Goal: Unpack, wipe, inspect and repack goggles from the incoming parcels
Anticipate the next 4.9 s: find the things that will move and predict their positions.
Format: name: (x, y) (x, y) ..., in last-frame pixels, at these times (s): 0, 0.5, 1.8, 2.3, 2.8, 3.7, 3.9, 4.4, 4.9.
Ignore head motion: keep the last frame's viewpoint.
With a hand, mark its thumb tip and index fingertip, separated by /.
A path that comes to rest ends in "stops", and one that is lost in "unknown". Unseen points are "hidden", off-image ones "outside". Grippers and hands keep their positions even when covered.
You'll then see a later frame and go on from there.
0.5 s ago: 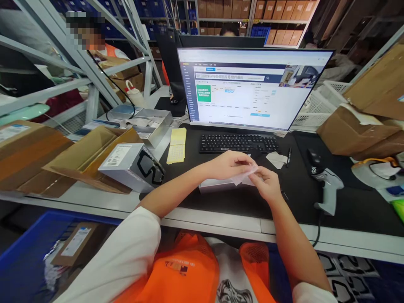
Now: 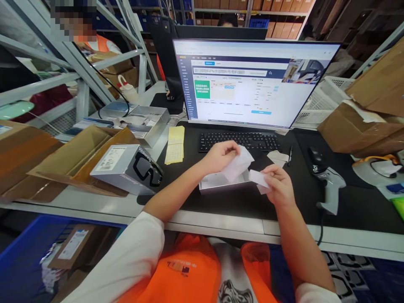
white open box tray: (221, 181) (221, 181) (220, 166) (220, 164) (214, 165) stops
white tissue wrapping sheet: (237, 164) (241, 178) (271, 186) (266, 189) (259, 186) stops
grey box lid with goggles picture: (128, 169) (128, 169) (128, 169) (128, 169) (137, 155) (146, 158) stops
left hand: (237, 155)/(241, 155) (249, 174)/(253, 175) (201, 177)/(205, 169) (211, 174)/(210, 170) (225, 173)/(225, 175) (215, 168)/(219, 170) (218, 163)/(222, 165) (217, 162)/(223, 163) (219, 163)/(222, 160)
right hand: (264, 176)/(263, 175) (249, 177)/(255, 166) (264, 168)/(264, 176) (262, 169)/(262, 179) (263, 167)/(265, 178) (262, 167)/(265, 178) (262, 167)/(265, 178) (262, 166)/(266, 177) (262, 167)/(262, 176)

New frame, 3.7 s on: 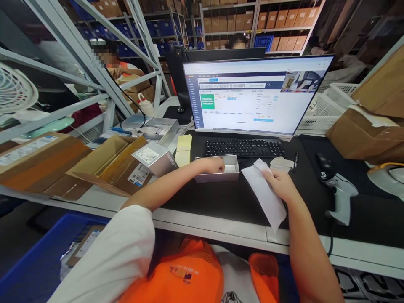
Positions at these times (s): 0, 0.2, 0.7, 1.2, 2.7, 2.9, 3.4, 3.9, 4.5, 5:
white tissue wrapping sheet: (264, 192) (266, 192) (262, 190) (262, 190) (285, 173) (301, 180) (314, 216) (267, 231) (268, 218) (264, 228)
black zippered goggles case: hidden hidden hidden hidden hidden hidden (280, 170) (230, 197) stops
left hand: (219, 173)/(222, 175) (221, 168)/(226, 170) (220, 167)/(227, 168) (222, 167)/(224, 165) (239, 167)/(244, 160) (247, 185)/(265, 166) (266, 181)/(272, 157) (222, 205)/(222, 183) (233, 201)/(235, 183) (229, 188)/(236, 186)
right hand: (263, 171)/(267, 182) (263, 171)/(267, 182) (263, 170)/(267, 182) (263, 172)/(264, 181) (302, 163)/(299, 163) (325, 164)/(317, 171) (324, 180)/(313, 172) (246, 200)/(249, 207) (241, 193)/(246, 200) (240, 200)/(239, 200)

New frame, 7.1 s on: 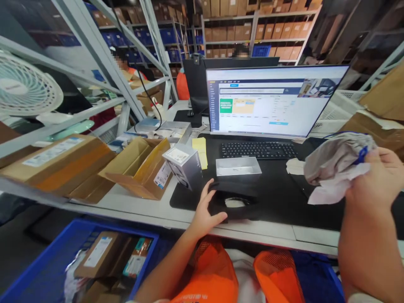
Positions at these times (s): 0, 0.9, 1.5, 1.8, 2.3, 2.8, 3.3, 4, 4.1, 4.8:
white tissue wrapping sheet: (335, 187) (316, 190) (313, 190) (313, 190) (309, 190) (266, 165) (261, 157) (247, 143) (244, 139) (237, 157)
black zippered goggles case: (235, 200) (238, 155) (243, 162) (243, 159) (244, 164) (250, 162) stops
grey pouch with blue drawstring: (335, 157) (298, 170) (297, 169) (297, 169) (296, 169) (307, 172) stops
left hand: (227, 214)/(221, 190) (225, 154)/(220, 148) (234, 168)/(228, 158) (234, 166)/(226, 161) (233, 167)/(231, 162) (259, 164)/(254, 148) (261, 152)/(254, 141) (233, 131)/(233, 133) (234, 136)/(236, 137) (229, 165)/(235, 157)
right hand: (360, 151)/(359, 154) (311, 165)/(308, 164) (307, 168)/(304, 167) (307, 167)/(304, 166) (301, 166)/(298, 165) (272, 134)/(264, 138) (262, 138)/(257, 147) (256, 148)/(253, 149) (257, 146)/(251, 145) (234, 164)/(237, 171)

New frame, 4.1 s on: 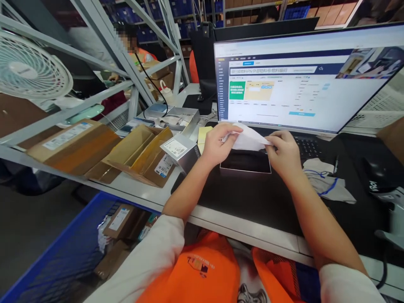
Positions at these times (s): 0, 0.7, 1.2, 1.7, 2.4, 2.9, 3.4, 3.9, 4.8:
white tissue wrapping sheet: (248, 139) (237, 161) (213, 159) (221, 150) stops
grey pouch with blue drawstring: (327, 181) (327, 181) (327, 181) (327, 181) (318, 176) (282, 180) (259, 169) (269, 184) (266, 171)
left hand: (237, 133)/(240, 134) (230, 165)/(238, 157) (246, 165)/(231, 169) (246, 169)/(234, 165) (248, 170)/(247, 162) (276, 172)/(287, 159) (266, 161)/(265, 157) (265, 168)/(259, 167) (261, 164)/(274, 155)
right hand: (267, 145)/(260, 143) (239, 162)/(242, 170) (250, 159)/(249, 160) (315, 143)/(307, 143) (314, 172)/(312, 174) (286, 159)/(281, 161) (269, 163)/(265, 158) (275, 168)/(277, 172) (274, 179)/(261, 173)

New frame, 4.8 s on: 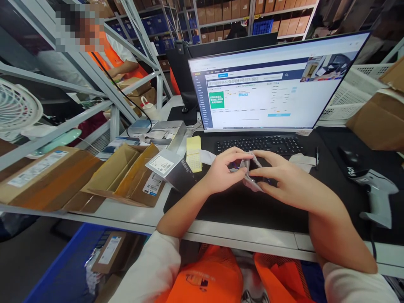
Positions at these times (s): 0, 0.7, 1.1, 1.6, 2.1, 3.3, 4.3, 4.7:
grey pouch with blue drawstring: (251, 175) (248, 164) (254, 166) (247, 158) stops
clear goggles: hidden (254, 157) (270, 153) (321, 123) (298, 135) (267, 149) (246, 148) (241, 140)
left hand: (246, 168)/(256, 158) (251, 168)/(252, 154) (249, 164)/(246, 143) (229, 155)/(234, 154) (254, 170)/(241, 169) (233, 147)/(241, 146) (249, 161)/(246, 140) (230, 146)/(224, 125)
right hand: (260, 181)/(248, 177) (260, 164)/(256, 162) (272, 155)/(273, 156) (348, 117)/(353, 119) (323, 127)/(326, 126) (269, 160)/(259, 161) (279, 142)/(271, 146) (298, 152)/(300, 151)

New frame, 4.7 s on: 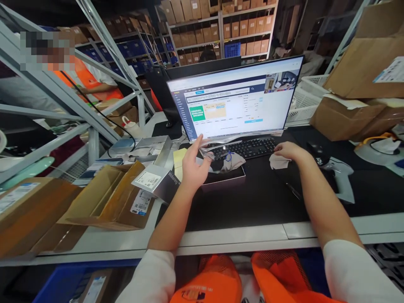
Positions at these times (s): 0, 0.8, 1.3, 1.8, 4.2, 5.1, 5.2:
clear goggles: (221, 146) (224, 156) (229, 160) (229, 162) (233, 174) (222, 157) (219, 157)
pale grey cleaning cloth: (279, 161) (288, 122) (235, 159) (263, 135) (243, 183) (237, 163) (235, 154)
left hand: (212, 152)/(204, 135) (214, 160)/(220, 147) (222, 164)/(228, 152) (221, 164)/(223, 143) (232, 172)/(234, 162) (214, 160)/(212, 152) (214, 159)/(211, 151)
right hand: (275, 151)/(277, 150) (289, 124)/(290, 126) (230, 160)/(229, 152) (276, 127)/(277, 126) (239, 172)/(232, 168) (237, 148)/(229, 152) (240, 146)/(230, 140)

